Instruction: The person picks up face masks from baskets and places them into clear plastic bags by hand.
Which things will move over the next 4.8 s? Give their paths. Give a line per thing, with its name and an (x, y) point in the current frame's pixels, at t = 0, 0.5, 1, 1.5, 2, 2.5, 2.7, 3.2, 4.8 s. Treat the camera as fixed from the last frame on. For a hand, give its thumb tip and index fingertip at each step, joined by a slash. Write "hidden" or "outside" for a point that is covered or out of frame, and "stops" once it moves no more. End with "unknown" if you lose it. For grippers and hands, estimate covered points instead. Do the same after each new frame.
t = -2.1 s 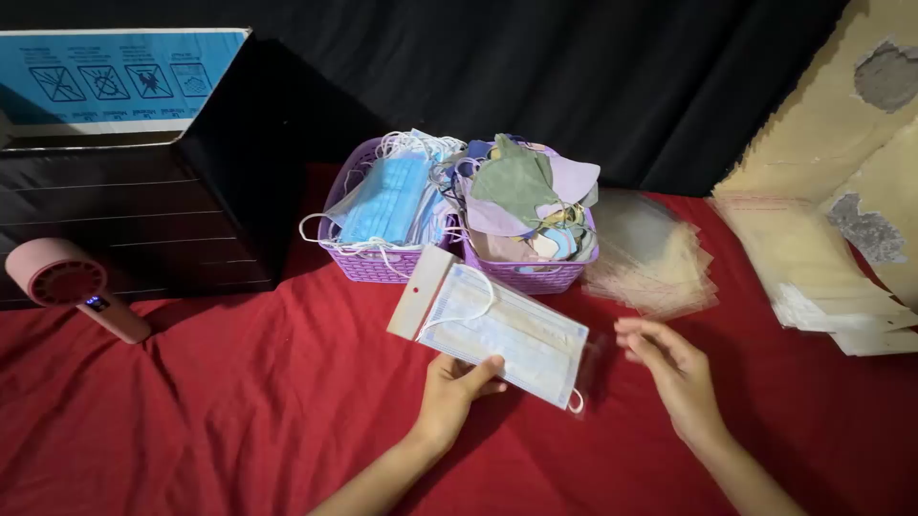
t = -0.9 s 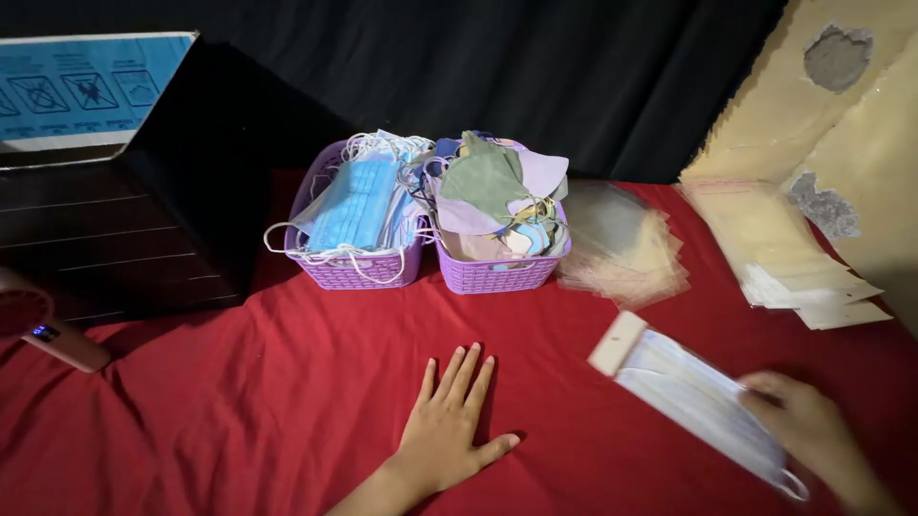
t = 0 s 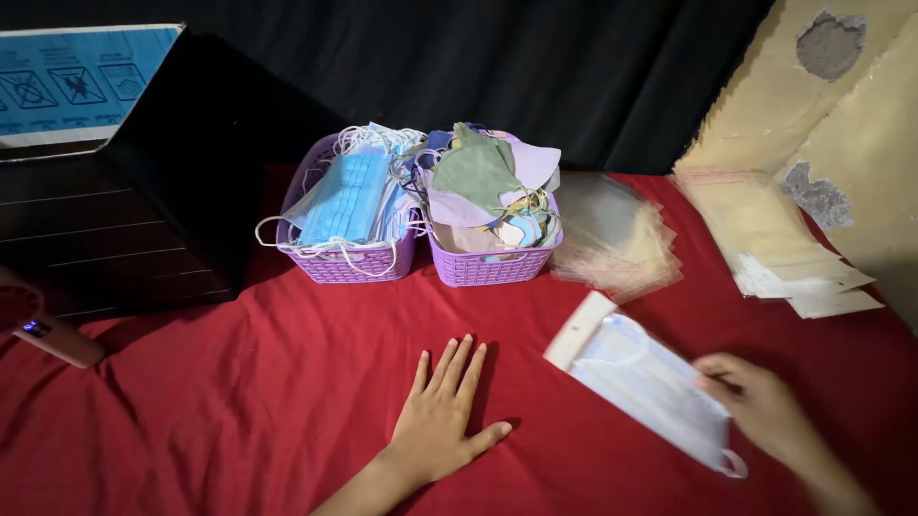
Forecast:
packaged light blue surgical mask: (645, 384) (523, 375) (528, 369) (529, 368) (658, 385) (739, 404) (743, 400) (725, 365) (725, 365)
stack of long plastic bags with white headers: (770, 241) (770, 241) (770, 241) (770, 241) (770, 241) (770, 241) (770, 241) (770, 241) (740, 228)
left hand: (512, 424)/(483, 346) (462, 361)/(444, 328) (466, 363)/(457, 338) (467, 364)/(458, 346) (519, 434)/(514, 372) (528, 457)/(532, 387) (528, 459)/(531, 386) (552, 444)/(562, 399) unknown
right hand: (698, 382)/(692, 373) (575, 370)/(569, 362) (580, 371)/(576, 365) (582, 372)/(577, 362) (699, 379)/(698, 369) (774, 391)/(783, 366) (666, 359)/(666, 327) (764, 255)/(753, 248) (744, 240)/(796, 241)

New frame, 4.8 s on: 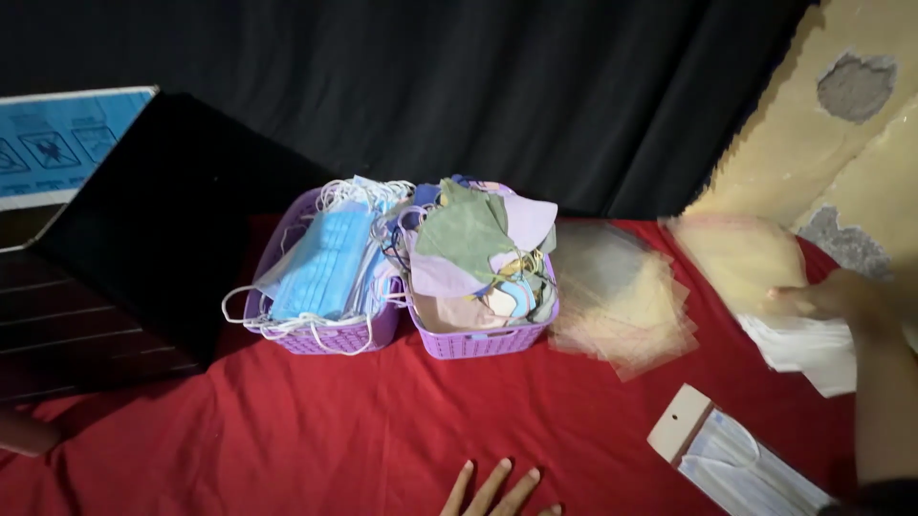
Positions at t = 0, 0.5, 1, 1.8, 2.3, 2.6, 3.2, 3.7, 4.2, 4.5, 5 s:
stack of long plastic bags with white headers: (760, 291) (757, 301) (730, 300) (727, 308) stops
pile of small clear plastic bags: (621, 298) (621, 298) (621, 298) (621, 298) (597, 296) (594, 293) (607, 300) stops
green folded face mask: (462, 229) (462, 229) (462, 229) (462, 229) (462, 229) (462, 229) (462, 225) (461, 238) (512, 493) (511, 486) (501, 495)
right hand: (765, 299)/(826, 299) (762, 306)/(818, 305) (737, 299)/(754, 293) (759, 287)/(785, 247) (595, 284)/(616, 267) (598, 299)/(614, 277) (513, 508)/(506, 447) (516, 510)/(507, 449) (582, 426)/(559, 411) (605, 306)/(601, 284) (637, 359)/(625, 358)

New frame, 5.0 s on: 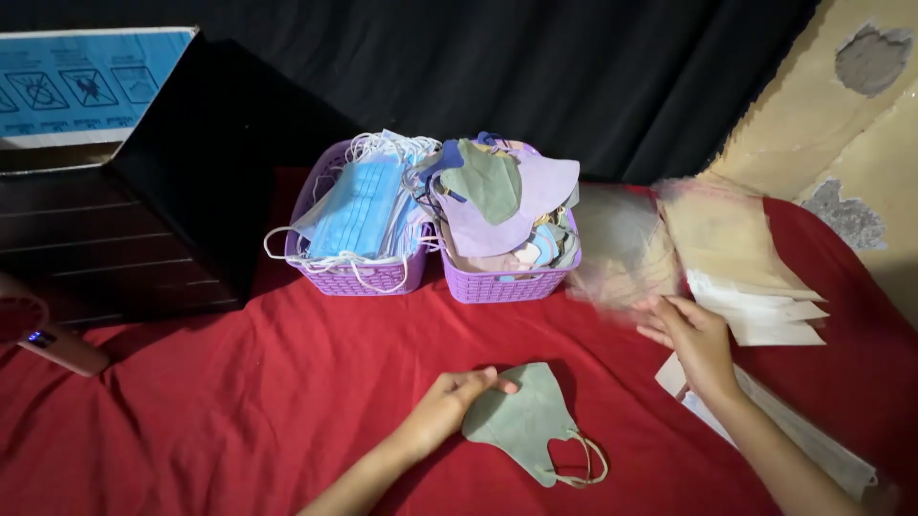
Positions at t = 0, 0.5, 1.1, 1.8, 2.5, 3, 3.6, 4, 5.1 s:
green folded face mask: (522, 417) (531, 411) (526, 378) (562, 373) (608, 352) (567, 361) (563, 369) (554, 372) (529, 371)
small clear plastic bag: (620, 284) (568, 363) (516, 367) (472, 350) (471, 344) (463, 349) (469, 342) (473, 346) (480, 355)
left hand: (493, 372)/(516, 390) (488, 329)/(528, 382) (502, 365)/(514, 364) (464, 353)/(478, 358) (456, 348)/(466, 365) (460, 353)/(474, 357) (471, 361)/(476, 350) (472, 361)/(481, 351) (497, 388)/(495, 343)
right hand: (649, 302)/(637, 304) (599, 386)/(592, 364) (579, 386)/(558, 364) (589, 366)/(581, 351) (646, 352)/(646, 363) (597, 362)/(590, 351) (591, 365)/(596, 346) (582, 365)/(582, 352) (549, 363)/(541, 357)

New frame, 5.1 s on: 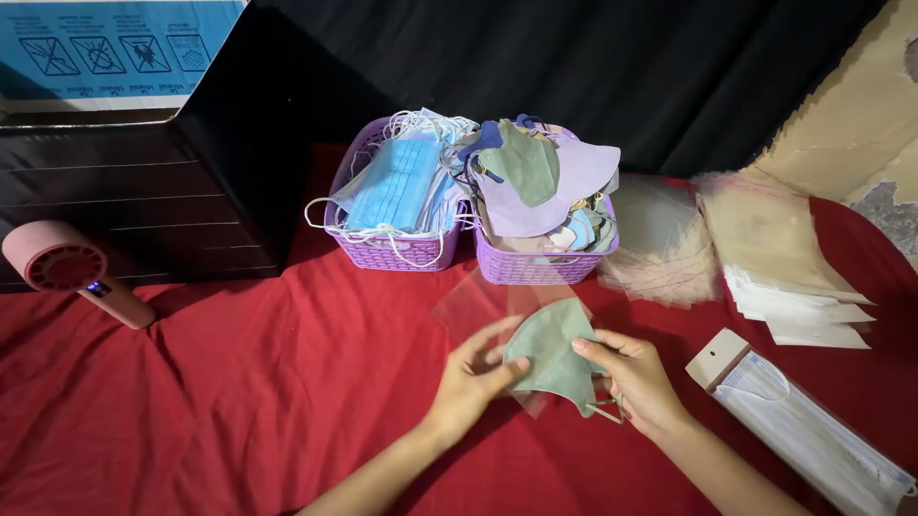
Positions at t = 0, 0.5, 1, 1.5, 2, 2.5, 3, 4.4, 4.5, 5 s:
green folded face mask: (554, 353) (563, 373) (555, 366) (559, 369) (560, 381) (557, 375) (554, 368) (552, 351) (556, 351) (578, 393)
small clear plastic bag: (509, 330) (515, 352) (532, 359) (538, 364) (552, 375) (561, 368) (550, 358) (566, 354) (575, 355) (586, 402)
left hand: (525, 362)/(523, 320) (497, 336)/(511, 318) (517, 363)/(516, 327) (523, 362)/(524, 345) (540, 382)/(536, 354) (536, 376)/(536, 359) (522, 362)/(522, 352) (542, 375)/(540, 332) (533, 362)/(535, 330) (548, 388)/(548, 363)
right hand: (576, 344)/(567, 339) (582, 353)/(583, 339) (578, 363)/(570, 337) (587, 357)/(584, 334) (579, 369)/(570, 361) (575, 365)/(563, 354) (573, 371)/(566, 370) (571, 366)/(560, 360) (573, 367)/(560, 354) (624, 379)/(611, 349)

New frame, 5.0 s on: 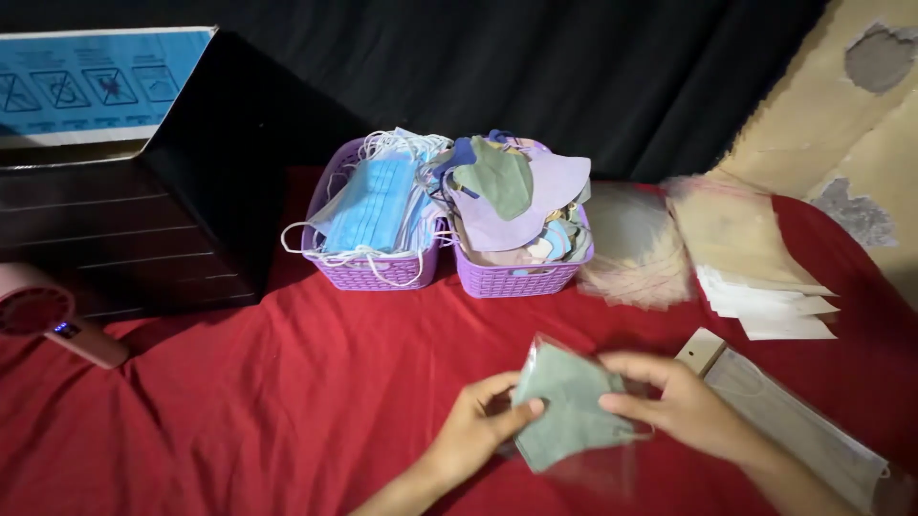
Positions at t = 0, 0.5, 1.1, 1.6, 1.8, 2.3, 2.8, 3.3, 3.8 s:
green folded face mask: (568, 407) (774, 383) stops
green folded face mask: (498, 179) (498, 179) (498, 179) (491, 178) (492, 175) (568, 351) (546, 395) stops
small clear plastic bag: (577, 416) (792, 398) (801, 397) stops
small clear plastic bag: hidden hidden hidden hidden hidden hidden (618, 273) (618, 307) (537, 393)
left hand: (539, 404)/(537, 378) (565, 480)/(555, 391) (541, 388)/(543, 341) (518, 206)/(516, 181) (517, 203)/(518, 197) (524, 357)/(525, 359) (517, 389)/(522, 363) (508, 374)/(525, 369) (526, 385)/(524, 373)
right hand: (613, 389)/(599, 359) (802, 388)/(833, 361) (549, 400)/(542, 355) (548, 404)/(544, 356) (548, 402)/(544, 355) (611, 351)/(597, 332) (642, 261)/(642, 244) (629, 339)/(625, 329) (596, 396)/(585, 384)

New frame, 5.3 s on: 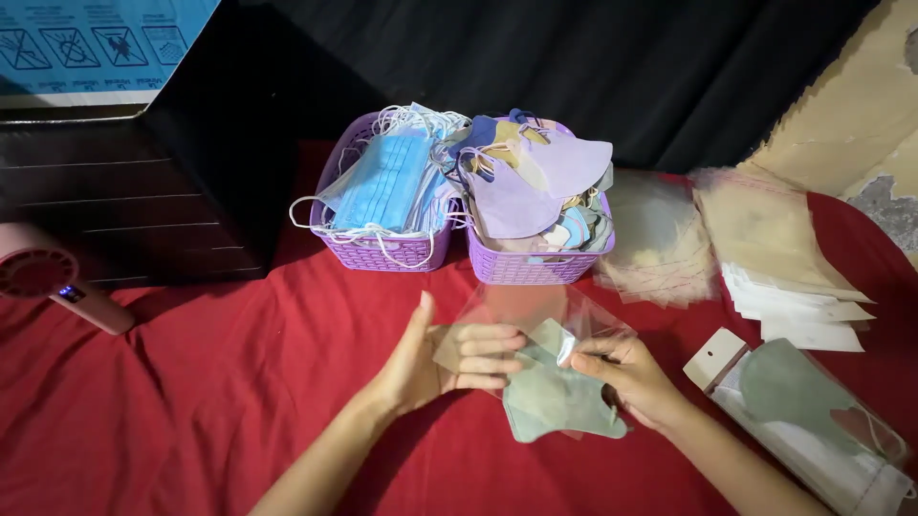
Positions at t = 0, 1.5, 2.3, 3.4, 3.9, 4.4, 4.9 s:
green folded face mask: (556, 393) (541, 384) (630, 308) (560, 388) (543, 385) stops
small clear plastic bag: (534, 344) (509, 363) (497, 347) (519, 372) (517, 372) (524, 376) (514, 375)
left hand: (428, 297)/(517, 331) (502, 358)/(494, 310) (476, 331)/(471, 299) (509, 364)/(504, 318) (509, 358)/(504, 321) (509, 367)/(490, 306) (506, 360)/(488, 300)
right hand: (570, 359)/(561, 363) (568, 366)/(551, 364) (650, 308)/(682, 263) (582, 354)/(570, 341) (570, 363)/(556, 341) (568, 368)/(558, 354) (567, 370)/(562, 346)

